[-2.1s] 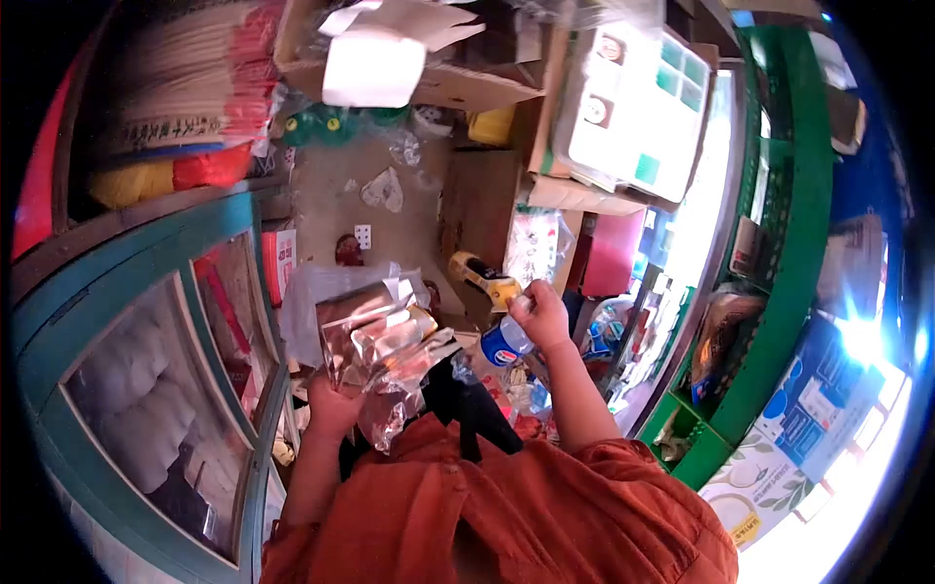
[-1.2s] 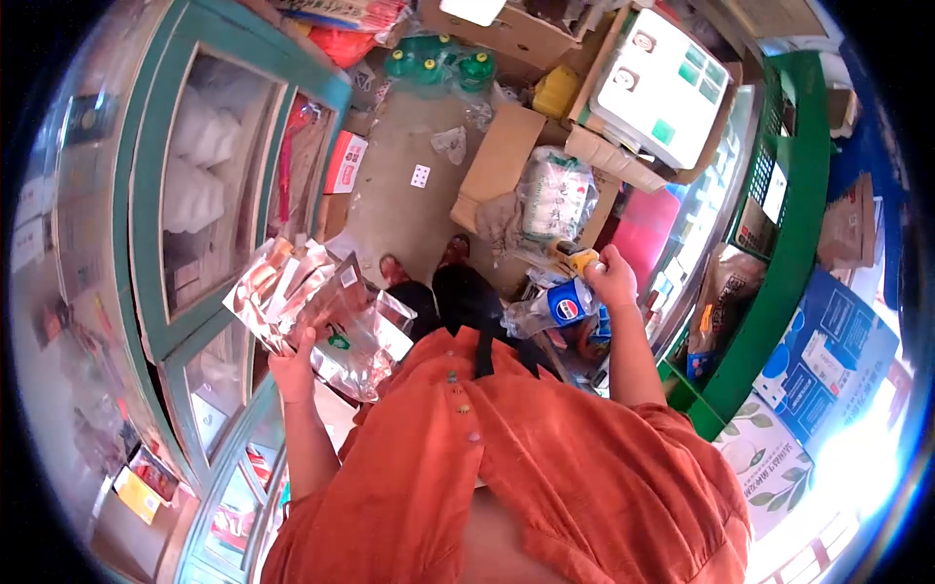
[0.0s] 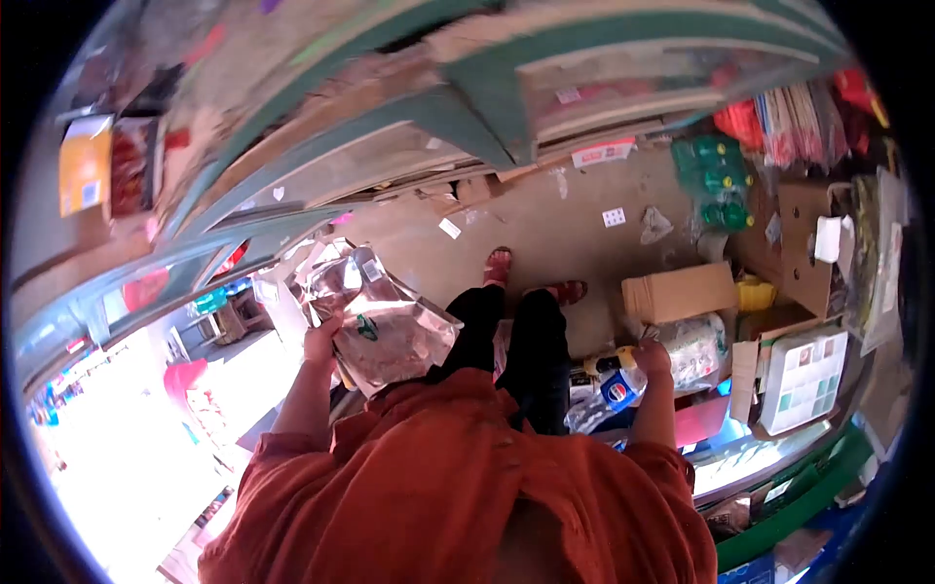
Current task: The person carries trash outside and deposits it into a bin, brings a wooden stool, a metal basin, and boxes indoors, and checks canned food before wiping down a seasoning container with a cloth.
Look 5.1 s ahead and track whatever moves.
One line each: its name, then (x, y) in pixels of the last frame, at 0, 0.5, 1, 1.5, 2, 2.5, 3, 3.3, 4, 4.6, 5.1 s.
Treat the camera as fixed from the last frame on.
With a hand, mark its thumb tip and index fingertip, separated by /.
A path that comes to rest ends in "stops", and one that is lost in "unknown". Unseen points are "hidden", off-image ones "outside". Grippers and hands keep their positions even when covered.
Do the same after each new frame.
flattened shiny foil cartons: (368, 317) (308, 363) (296, 427) (255, 440) (211, 430) (196, 457) (208, 474) (218, 486) (269, 552) outside outside
empty Pepsi bottle: (614, 394) (602, 362) (359, 321) (175, 391) (148, 390) (138, 421) (154, 447) (172, 473) (224, 524) (269, 557) (311, 571)
yellow drink bottle: (606, 364) (568, 343) (344, 328) (181, 393) (161, 405) (150, 432) (168, 457) (185, 483) (238, 533) (282, 561) (325, 578)
brownish rag: (638, 330) (537, 308) (330, 325) (177, 377) (162, 407) (155, 438) (170, 465) (188, 494) (244, 544) (295, 562) (324, 572)
clear plastic bag: hidden (258, 418) (248, 425) (231, 441) (191, 415) hidden hidden hidden hidden hidden hidden
left hand: (337, 315)/(339, 317) (291, 384)/(293, 381) (295, 448)/(299, 445) (261, 457)/(266, 455) (215, 439)/(220, 440) (201, 465)/(205, 466) (212, 479)/(216, 482) (220, 487)/(222, 489) (269, 552)/(274, 554) outside outside
right hand: (634, 351)/(640, 347) (578, 329)/(581, 311) (325, 315)/(329, 298) (156, 380)/(157, 376) (146, 399)/(148, 397) (136, 432)/(139, 432) (158, 460)/(161, 461) (177, 488)/(182, 490) (233, 542)/(238, 542) (284, 569)/(288, 569) (325, 583)/(327, 583)

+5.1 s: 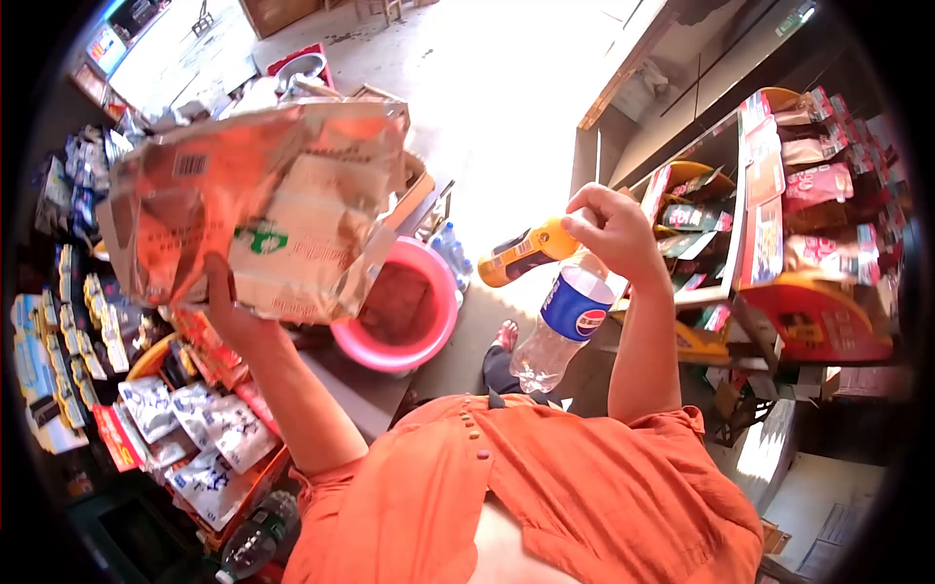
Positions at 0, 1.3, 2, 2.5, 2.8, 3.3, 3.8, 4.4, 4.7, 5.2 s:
flattened shiny foil cartons: (263, 212) (433, 9) outside outside outside outside (220, 5) (168, 42) (155, 52) (137, 59)
empty Pepsi bottle: (567, 318) (625, 94) outside outside outside outside outside (218, 2) (207, 12) (162, 38)
yellow drink bottle: (529, 251) (624, 98) outside outside outside outside outside (225, 1) (200, 15) (167, 38)
clear plastic bag: hidden outside outside outside outside outside (208, 10) (160, 46) (148, 56) (131, 62)
left hand: (207, 263)/(223, 243) (406, 4)/(398, 12) outside outside outside outside (214, 5)/(215, 10) (163, 42)/(164, 49) (151, 53)/(151, 58) (133, 61)/(132, 64)
right hand: (571, 220)/(576, 213) (634, 89)/(639, 89) outside outside outside outside outside outside (215, 5)/(218, 4) (169, 31)/(172, 30)

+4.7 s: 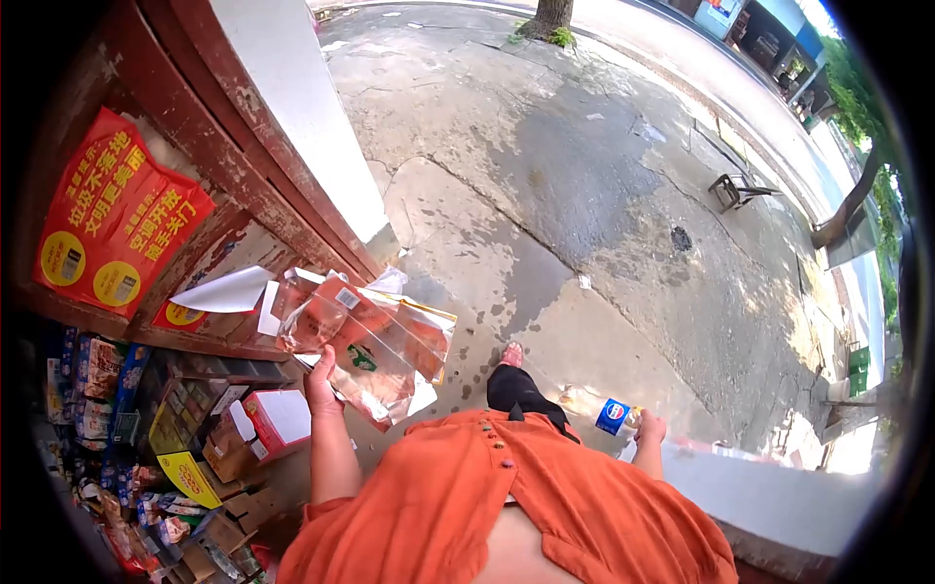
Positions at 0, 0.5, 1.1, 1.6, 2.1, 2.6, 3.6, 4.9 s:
flattened shiny foil cartons: (365, 343) (424, 195) (402, 84) (363, 68) (327, 59) (315, 64) (306, 44) (340, 22)
empty Pepsi bottle: (605, 415) (598, 226) (583, 172) (492, 83) (385, 61) (289, 43) (282, 97) (282, 97)
yellow drink bottle: (616, 379) (614, 212) (538, 111) (495, 66) (379, 55) (283, 34) hidden hidden
clear plastic bag: (389, 282) (448, 150) (420, 60) (363, 55) hidden hidden hidden (291, 57)
left hand: (328, 350)/(329, 343) (396, 194)/(392, 192) (388, 85)/(383, 88) (354, 69)/(348, 75) (323, 61)/(322, 64) (314, 63)/(312, 68) (300, 46)/(299, 51) (288, 62)/(282, 70)
right hand: (645, 408)/(647, 417) (635, 216)/(638, 225) (605, 165)/(612, 173) (498, 66)/(505, 66) (383, 49)/(387, 48) (281, 31)/(285, 30) (310, 34)/(304, 50) (346, 14)/(346, 18)

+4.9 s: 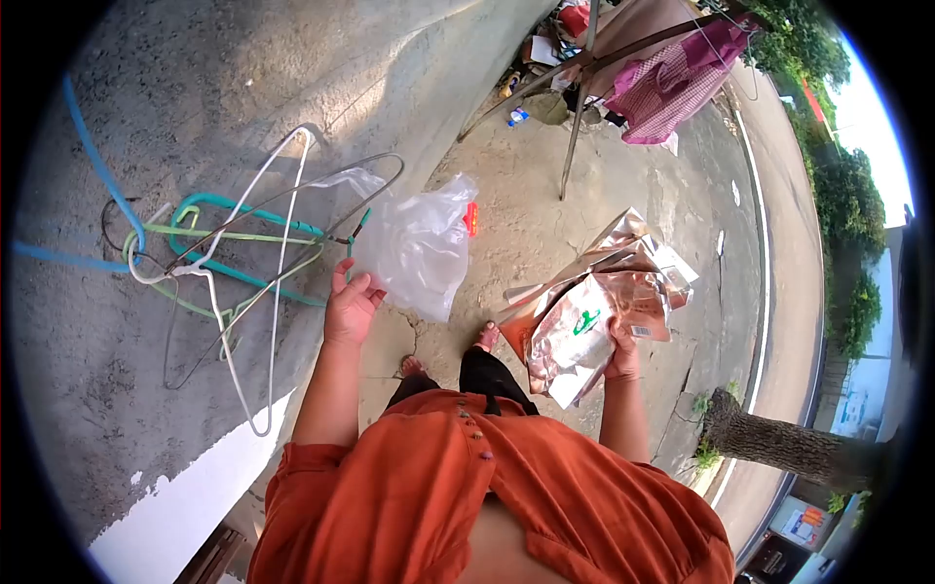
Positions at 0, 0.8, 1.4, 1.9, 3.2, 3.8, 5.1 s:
flattened shiny foil cartons: (596, 307) (725, 286) (750, 259) (763, 183) (679, 42) (664, 37) (621, 21)
clear plastic bag: (416, 245) (576, 226) (632, 189) (694, 163) (695, 66) (679, 52) (615, 10)
flattened cardboard sheets: hidden hidden hidden (599, 44) (599, 44) (599, 44) (602, 17)
left hand: (366, 277)/(355, 256) (556, 211)/(549, 205) (621, 159)/(629, 162) (689, 149)/(689, 151) (684, 48)/(671, 53) (666, 39)/(662, 43) outside
right hand: (617, 325)/(613, 316) (734, 304)/(732, 301) (757, 272)/(755, 272) (772, 191)/(768, 191) (689, 43)/(683, 43) (671, 37)/(666, 39) (622, 20)/(617, 20)

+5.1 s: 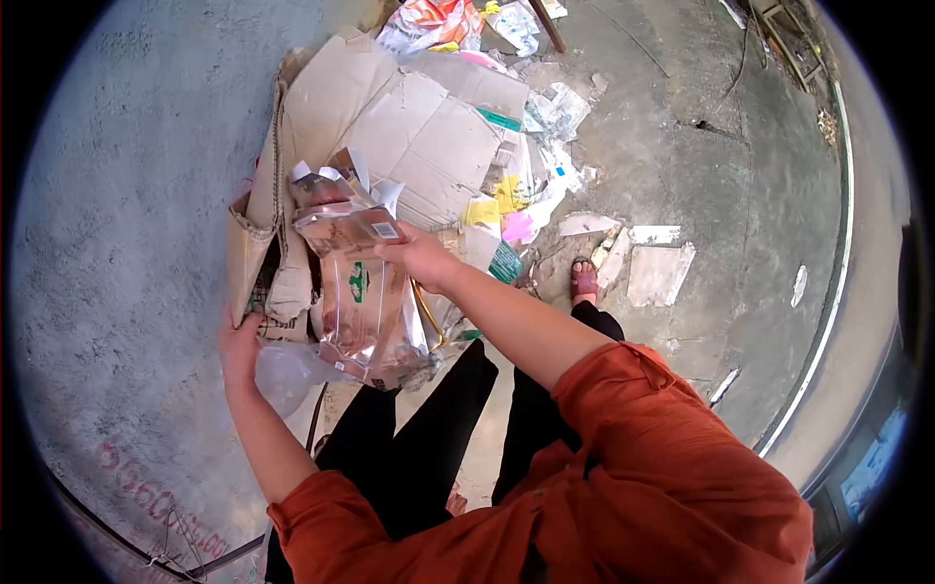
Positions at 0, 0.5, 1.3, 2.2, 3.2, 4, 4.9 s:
flattened shiny foil cartons: (362, 285) (522, 263) (504, 241) (407, 220) (649, 248) hidden hidden
clear plastic bag: (289, 375) (308, 376) (526, 364) (524, 353) (505, 392) (537, 375) (512, 368)
flattened cardboard sheets: (380, 161) (388, 195) (395, 217) (395, 217) (408, 216) (406, 220) (395, 232)
red fabric bag: hidden (279, 246) (267, 275) stops
left hand: (264, 316)/(254, 298) (336, 319)/(307, 318) (489, 313)/(495, 310) (487, 325)/(492, 322) (434, 384)/(469, 364) (460, 349)/(474, 341) (436, 369)/(452, 354)
right hand: (378, 252)/(374, 239) (551, 261)/(548, 254) (537, 238)/(533, 233) (424, 210)/(429, 202) (670, 246)/(669, 240) (481, 232)/(484, 213) (506, 311)/(504, 243)

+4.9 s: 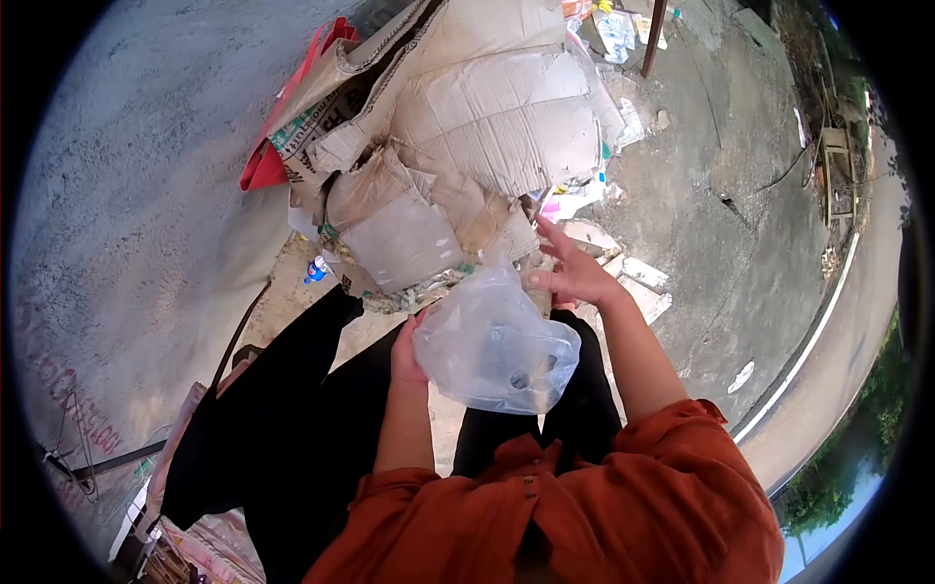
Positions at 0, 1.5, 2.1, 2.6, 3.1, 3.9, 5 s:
clear plastic bag: (494, 343) (369, 573) (335, 572) (325, 569) (343, 561) (390, 568) (384, 571)
left hand: (413, 316)/(435, 306) (374, 574)/(371, 564) (337, 572)/(335, 564) (330, 573)/(327, 580) (353, 566)/(358, 566) (391, 571)/(397, 570) (382, 572)/(386, 570)
right hand: (530, 284)/(549, 217) (368, 581)/(361, 575) (333, 575)/(324, 573) (325, 565)/(326, 562) (310, 570)/(311, 569) (319, 562)/(320, 559) (329, 566)/(330, 564)

